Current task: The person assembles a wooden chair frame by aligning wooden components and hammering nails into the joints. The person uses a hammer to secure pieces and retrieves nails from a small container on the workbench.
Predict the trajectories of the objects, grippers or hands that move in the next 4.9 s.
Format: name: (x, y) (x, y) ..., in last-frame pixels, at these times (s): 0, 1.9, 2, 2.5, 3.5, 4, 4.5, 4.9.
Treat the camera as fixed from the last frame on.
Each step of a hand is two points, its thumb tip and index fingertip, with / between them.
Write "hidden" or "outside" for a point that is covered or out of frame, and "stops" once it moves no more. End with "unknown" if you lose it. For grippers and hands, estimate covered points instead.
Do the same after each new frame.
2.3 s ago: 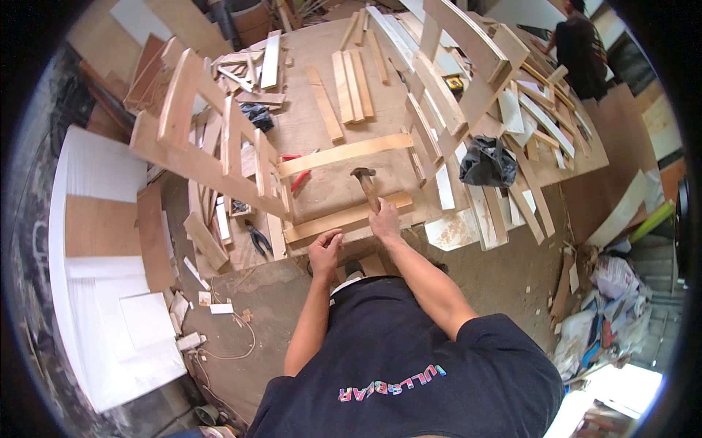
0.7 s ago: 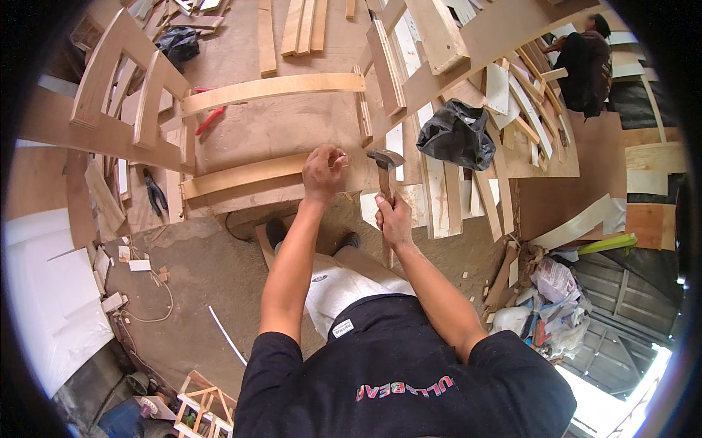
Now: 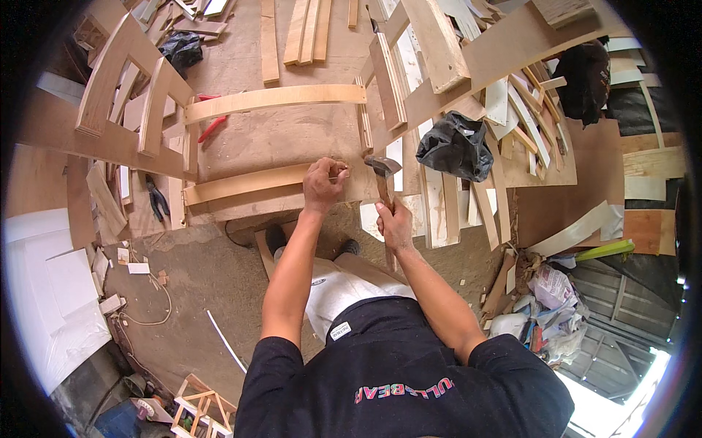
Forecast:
claw hammer with wooden handle: (384, 187) (369, 187) (370, 187) (368, 187) (372, 192) (364, 191) (365, 197) (364, 201)
left hand: (346, 170)/(336, 168) (346, 172)/(335, 170) (345, 172)/(334, 169) (345, 172)/(333, 172) (339, 170)/(342, 165) (334, 171)/(340, 163) (334, 176)/(333, 157) (313, 176)/(311, 153)
right hand: (378, 204)/(378, 208) (368, 202)/(374, 187) (368, 202)/(374, 188) (365, 204)/(375, 195) (369, 206)/(377, 200) (360, 207)/(370, 201) (360, 211)/(371, 206) (356, 215)/(368, 209)

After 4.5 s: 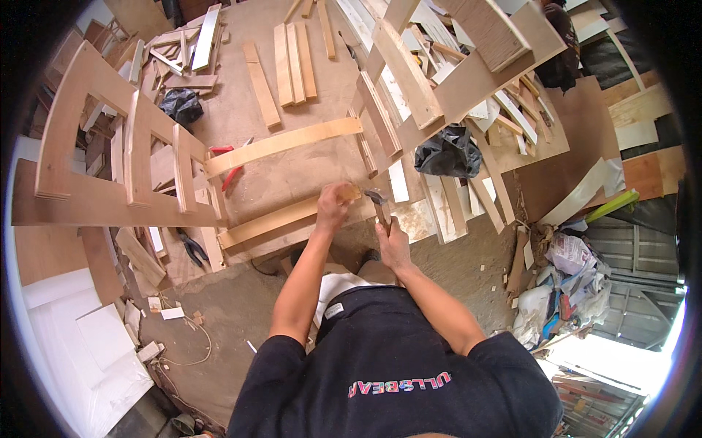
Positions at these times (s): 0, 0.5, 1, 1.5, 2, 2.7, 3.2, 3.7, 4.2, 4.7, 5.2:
claw hammer with wooden handle: (380, 212) (380, 216) (362, 202) (349, 193) (344, 186) (341, 184) (342, 182) stops
light wooden slat: (287, 216) (290, 207) (309, 192) (296, 202) (301, 183) (293, 174) stops
left hand: (349, 198)/(345, 183) (332, 202)/(326, 183) (352, 191)/(347, 164) (339, 188)/(329, 164) (249, 244)/(230, 238) (205, 202)/(211, 195) (215, 198)/(214, 191) stops
right hand: (378, 225)/(385, 219) (375, 229)/(383, 222) (361, 211)/(366, 193) (346, 174)/(339, 179) (355, 158)/(349, 163) (356, 162)/(349, 164) (352, 162)/(346, 166) (355, 158)/(352, 163) stops

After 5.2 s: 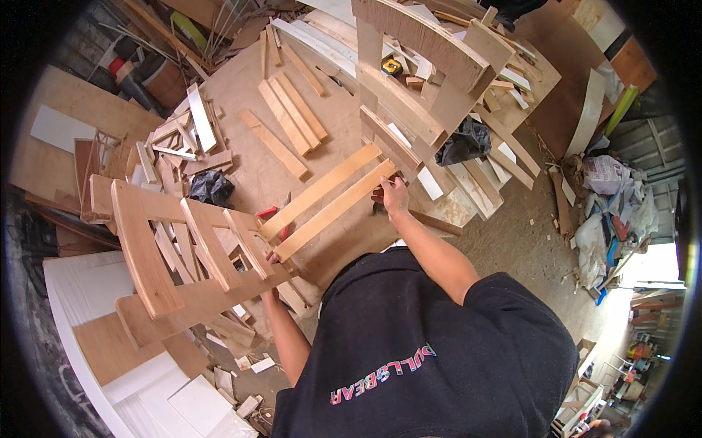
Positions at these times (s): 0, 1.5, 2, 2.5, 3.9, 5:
claw hammer with wooden handle: (378, 198) (303, 242) (297, 248) (298, 248) (293, 249) (287, 257)
left hand: (275, 253)/(272, 250) (288, 257)/(279, 253) (287, 253)/(287, 253) (288, 253)/(287, 252) (286, 254)/(284, 252) (285, 257)/(279, 257)
right hand: (382, 176)/(382, 178) (314, 253)/(318, 242) (313, 256)/(312, 245) (313, 257)/(313, 246) (308, 258)/(310, 245) (305, 268)/(307, 256)

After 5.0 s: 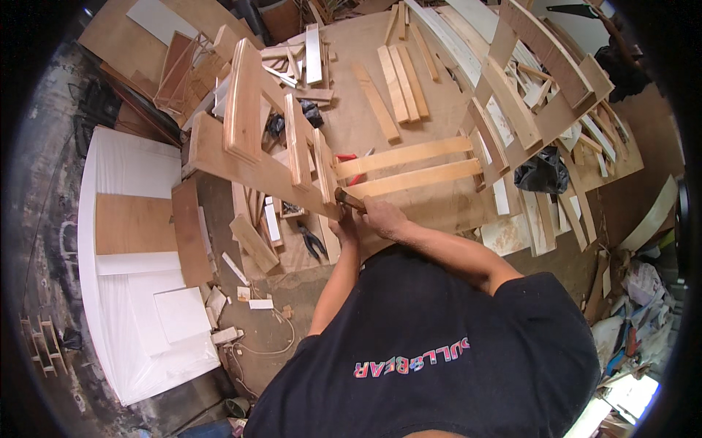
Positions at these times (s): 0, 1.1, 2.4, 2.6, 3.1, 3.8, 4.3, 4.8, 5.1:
claw hammer with wooden handle: (352, 201) (377, 189) (363, 204) (360, 206) (358, 204) (358, 199) (432, 208) (501, 232) (503, 230)
left hand: (346, 203)/(341, 202) (324, 246)/(330, 241) (184, 141)/(249, 123) (182, 145)/(246, 120) (173, 148)/(245, 119) (173, 151)/(244, 119) (320, 285)/(342, 261) (469, 186)/(470, 159) (470, 183)/(470, 163)
right hand: (363, 218)/(370, 210) (382, 207)/(386, 201) (366, 223)/(375, 219) (363, 222)/(373, 218) (362, 223)/(372, 219) (362, 221)/(371, 217) (420, 220)/(428, 223) (494, 243)/(501, 243) (500, 244)/(507, 238)

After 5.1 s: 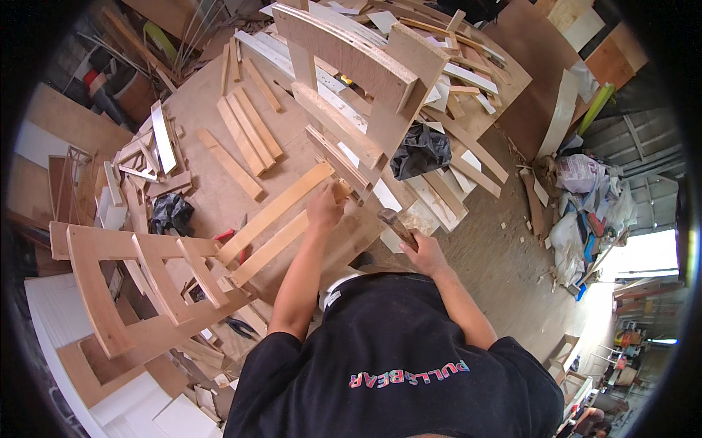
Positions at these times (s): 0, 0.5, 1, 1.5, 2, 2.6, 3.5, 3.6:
claw hammer with wooden handle: (399, 229) (390, 223) (367, 207) (358, 199) (356, 192) (352, 190) (368, 216) (370, 217)
left hand: (345, 200)/(336, 180) (346, 199)/(338, 179) (336, 201)/(334, 187) (334, 198)/(338, 186) (331, 199)/(331, 193) (329, 200)/(330, 195) (340, 197)/(336, 179) (341, 198)/(336, 179)
right hand: (402, 245)/(408, 233) (394, 239)/(399, 226) (366, 221)/(377, 211) (357, 215)/(370, 206) (355, 212)/(368, 204) (354, 209)/(366, 194) (367, 229)/(378, 217) (368, 232)/(380, 219)

